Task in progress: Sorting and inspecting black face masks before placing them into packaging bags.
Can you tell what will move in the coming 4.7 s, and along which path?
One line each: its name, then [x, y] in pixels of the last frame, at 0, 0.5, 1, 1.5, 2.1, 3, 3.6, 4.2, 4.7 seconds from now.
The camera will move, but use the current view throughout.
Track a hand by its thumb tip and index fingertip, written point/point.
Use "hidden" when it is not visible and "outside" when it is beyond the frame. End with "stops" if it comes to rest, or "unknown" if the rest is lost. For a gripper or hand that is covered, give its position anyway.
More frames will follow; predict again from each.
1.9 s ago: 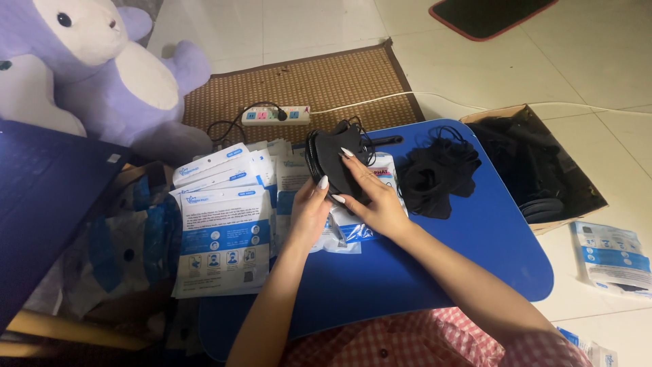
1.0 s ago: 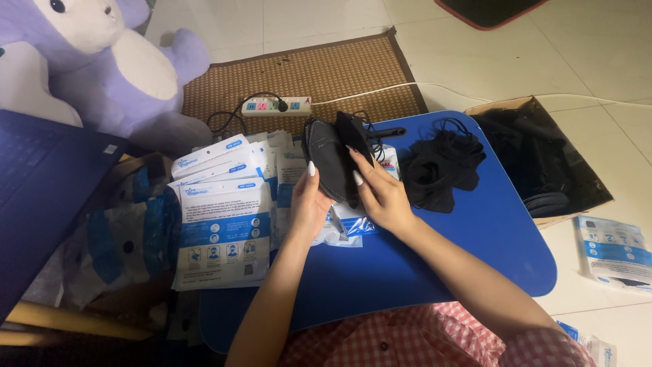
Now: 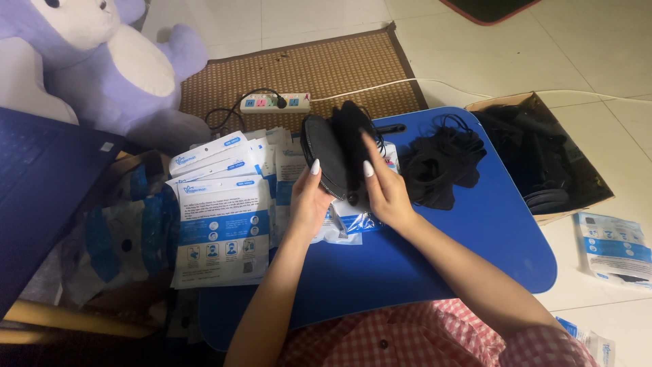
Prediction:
stack of black face masks: [338, 151] [338, 149] [337, 145] [371, 130] [355, 163] [397, 113] [342, 149] [327, 151] [322, 152]
left hand: [320, 164]/[324, 144] [316, 164]/[317, 144] [319, 165]/[319, 145] [320, 170]/[326, 158] [327, 177]/[337, 165] [334, 179]/[341, 166] [331, 176]/[325, 163] [316, 165]/[308, 146] [304, 163]/[302, 146]
right hand: [370, 166]/[364, 135] [369, 169]/[357, 143] [348, 183]/[347, 149] [410, 137]/[400, 131] [378, 155]/[371, 149] [427, 124]/[424, 126] [347, 175]/[350, 171] [369, 166]/[353, 149] [364, 179]/[341, 153]

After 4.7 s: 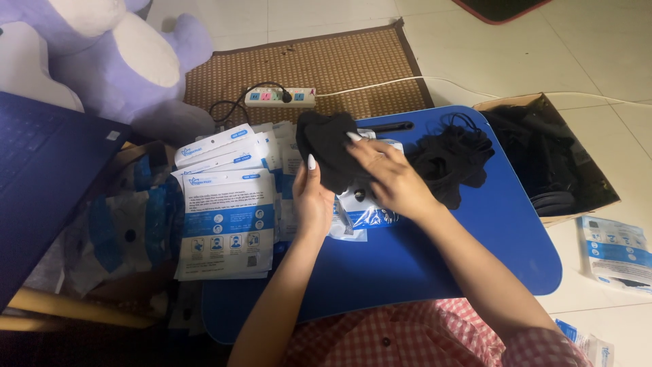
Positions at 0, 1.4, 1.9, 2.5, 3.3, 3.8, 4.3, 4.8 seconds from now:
stack of black face masks: [331, 148] [345, 145] [344, 144] [343, 146] [342, 144] [350, 142] [343, 145] [343, 145]
left hand: [312, 158]/[310, 141] [336, 161]/[329, 143] [343, 162]/[335, 141] [349, 164]/[338, 141] [343, 164]/[335, 144] [334, 165]/[331, 150] [333, 165]/[334, 144] [327, 163]/[324, 142]
right hand: [372, 176]/[351, 149] [349, 188]/[348, 153] [353, 178]/[349, 151] [362, 169]/[355, 146] [359, 179]/[357, 147] [392, 161]/[395, 133] [348, 182]/[352, 147] [370, 174]/[347, 161]

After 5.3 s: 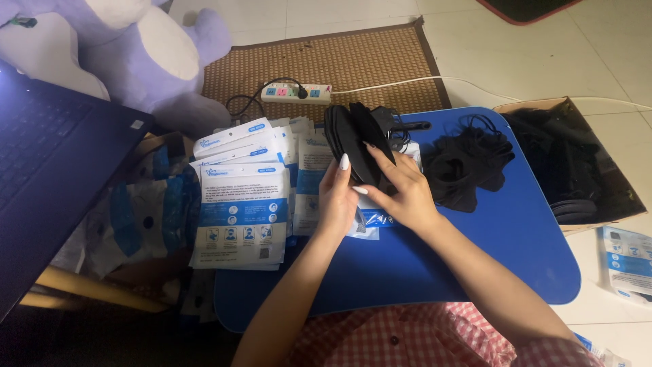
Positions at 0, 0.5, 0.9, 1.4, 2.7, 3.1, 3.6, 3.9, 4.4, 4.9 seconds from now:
left hand: [345, 159]/[345, 140] [344, 162]/[346, 143] [344, 158]/[352, 142] [345, 161]/[352, 146] [348, 158]/[354, 142] [347, 160]/[355, 145] stops
right hand: [362, 186]/[372, 147] [400, 158]/[399, 124] [370, 177]/[382, 138] [402, 158]/[403, 121] [366, 179]/[380, 136] [399, 163]/[399, 128] [371, 176]/[383, 137] [363, 184]/[381, 138] [394, 171]/[383, 140] [390, 170]/[389, 136]

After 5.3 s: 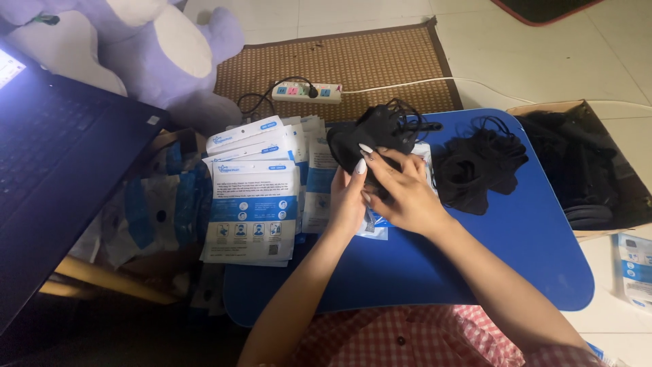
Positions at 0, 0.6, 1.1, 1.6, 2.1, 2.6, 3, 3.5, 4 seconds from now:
stack of black face masks: [373, 138] [372, 141] [373, 159] [364, 170] [365, 172] [368, 183] [383, 152] [379, 151] [407, 131]
left hand: [367, 160]/[361, 139] [357, 158]/[348, 135] [334, 158]/[341, 142] [312, 149]/[350, 138] [319, 151]/[345, 143] [329, 154]/[352, 152] [366, 158]/[363, 138] [380, 153]/[377, 141] [257, 193]/[258, 174]
right hand: [368, 195]/[365, 157] [376, 164]/[385, 166] [392, 183]/[390, 181] [390, 188]/[383, 175] [391, 183]/[387, 169] [381, 179]/[383, 174] [418, 146]/[410, 173] [385, 169]/[390, 157] [416, 136]/[410, 139]

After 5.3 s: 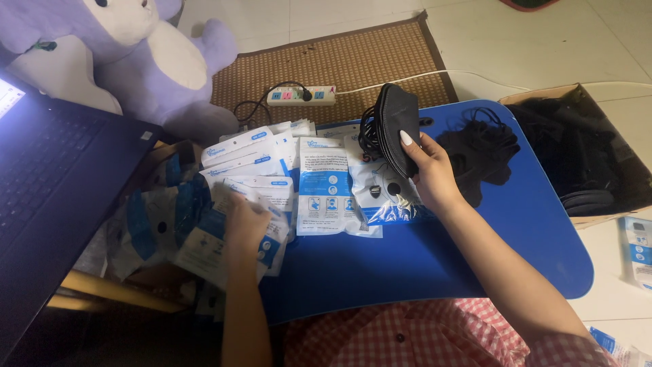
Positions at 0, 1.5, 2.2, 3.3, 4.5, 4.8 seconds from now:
stack of black face masks: [392, 128] [366, 164] hidden hidden hidden hidden
white and blue mask packaging bag: [229, 240] [298, 160] [361, 149] [380, 168] [386, 210] [383, 208]
white and blue mask bag with printed instructions: [327, 187] [327, 187] [327, 187] hidden [344, 190] [328, 183]
left hand: [268, 216]/[247, 200] [332, 161]/[331, 146] [389, 185]/[395, 172] [348, 155]/[340, 149] [386, 190]/[363, 175] [348, 203]/[337, 197]
right hand: [399, 131]/[395, 135] [371, 167]/[364, 163] [386, 167]/[381, 165] [396, 158]/[401, 158] [405, 168]/[411, 165] [432, 152]/[438, 145]

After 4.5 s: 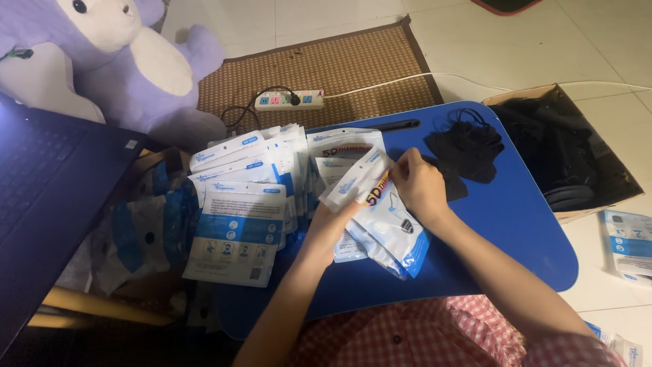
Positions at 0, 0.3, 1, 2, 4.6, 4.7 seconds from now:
white and blue mask packaging bag: [379, 212] [375, 210] [317, 195] [341, 207] hidden hidden
white and blue 5D mask bag: [348, 149] [348, 149] [368, 151] [450, 129] hidden hidden
white and blue mask bag with printed instructions: [336, 194] [320, 187] [254, 182] [298, 178] hidden hidden
left hand: [378, 192]/[355, 177] [341, 206]/[329, 201] [271, 195]/[268, 192] [299, 192]/[285, 191] [187, 266]/[190, 250] [207, 249]/[222, 236]
right hand: [396, 169]/[401, 167] [421, 153]/[426, 146] [380, 153]/[385, 151] [481, 113]/[481, 93] [529, 159]/[572, 121] [525, 155]/[573, 115]

